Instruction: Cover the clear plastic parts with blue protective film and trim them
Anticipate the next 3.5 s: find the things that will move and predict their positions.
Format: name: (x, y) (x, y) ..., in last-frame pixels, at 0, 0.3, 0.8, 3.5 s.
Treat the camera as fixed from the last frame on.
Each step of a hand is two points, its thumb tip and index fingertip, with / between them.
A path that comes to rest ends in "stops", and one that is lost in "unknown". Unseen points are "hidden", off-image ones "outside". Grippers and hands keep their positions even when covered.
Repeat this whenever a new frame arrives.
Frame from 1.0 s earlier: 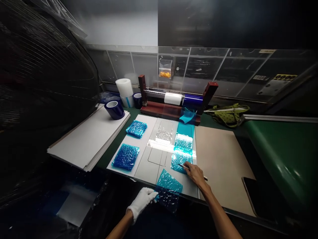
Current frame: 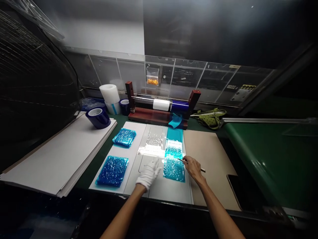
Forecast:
metal craft knife: (191, 165) (180, 151) (204, 158) (205, 191)
stack of blue film-covered parts: (112, 171) (112, 171) (112, 171) (120, 172)
left hand: (159, 167)/(156, 161) (167, 167)/(165, 159) (167, 168)/(163, 159) (113, 186)/(115, 179)
right hand: (183, 161)/(182, 161) (168, 154)/(169, 151) (195, 159)/(194, 160) (123, 180)/(124, 167)

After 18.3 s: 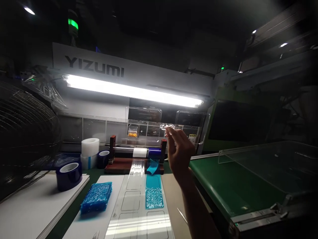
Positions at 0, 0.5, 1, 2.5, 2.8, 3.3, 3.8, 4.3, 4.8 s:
clear plastic part: (144, 123) (139, 127) (134, 183) outside outside outside outside outside outside
clear plastic part: (189, 127) (185, 129) (176, 177) outside outside outside outside outside outside
clear S-shaped plastic sprue: (168, 128) (161, 129) (156, 172) (155, 238) outside outside outside (154, 238) (161, 233)
right hand: (168, 133)/(164, 129) (160, 135)/(156, 131) (161, 177)/(157, 174) outside/(156, 237) outside/(200, 214) outside/(186, 212) outside/(176, 216) outside/(169, 202) outside/(182, 210)

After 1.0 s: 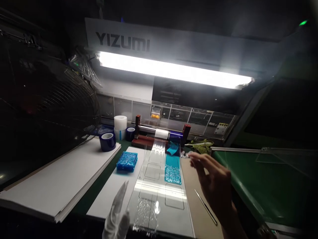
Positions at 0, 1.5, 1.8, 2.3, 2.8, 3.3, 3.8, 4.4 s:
clear plastic part: (163, 159) (160, 219) (148, 227) (151, 228) (152, 219) (160, 209) (166, 208) (173, 191)
clear plastic part: (211, 165) (207, 224) outside outside outside (198, 217) (204, 223) (206, 201)
clear S-shaped plastic sprue: (187, 155) (181, 210) (170, 223) (175, 221) (172, 219) (176, 208) (182, 205) (187, 190)
right hand: (192, 161)/(188, 156) (188, 218)/(182, 210) outside/(238, 210) outside/(219, 201) outside/(202, 199) outside/(195, 184) outside/(205, 194) (216, 221)/(205, 179)

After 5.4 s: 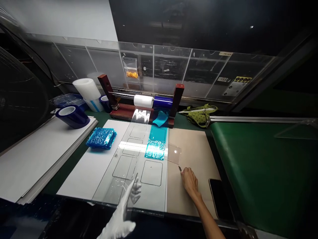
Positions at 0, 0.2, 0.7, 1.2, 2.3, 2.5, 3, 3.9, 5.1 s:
metal craft knife: (181, 172) (182, 177) outside outside (176, 206) (188, 192) (186, 185) stops
clear plastic part: (127, 199) (126, 215) outside hidden hidden outside outside (104, 172) (109, 170)
clear plastic part: (174, 154) (174, 154) (174, 154) (174, 154) (174, 154) (174, 154) (174, 154) (174, 154) (167, 158)
clear film strip: (127, 158) (127, 158) (127, 158) (127, 158) (127, 158) (127, 158) (127, 158) (127, 158) (123, 165)
left hand: (149, 227)/(139, 177) outside/(134, 180) outside/(114, 232) unknown
right hand: (184, 171)/(183, 174) (183, 177)/(179, 178) outside unknown

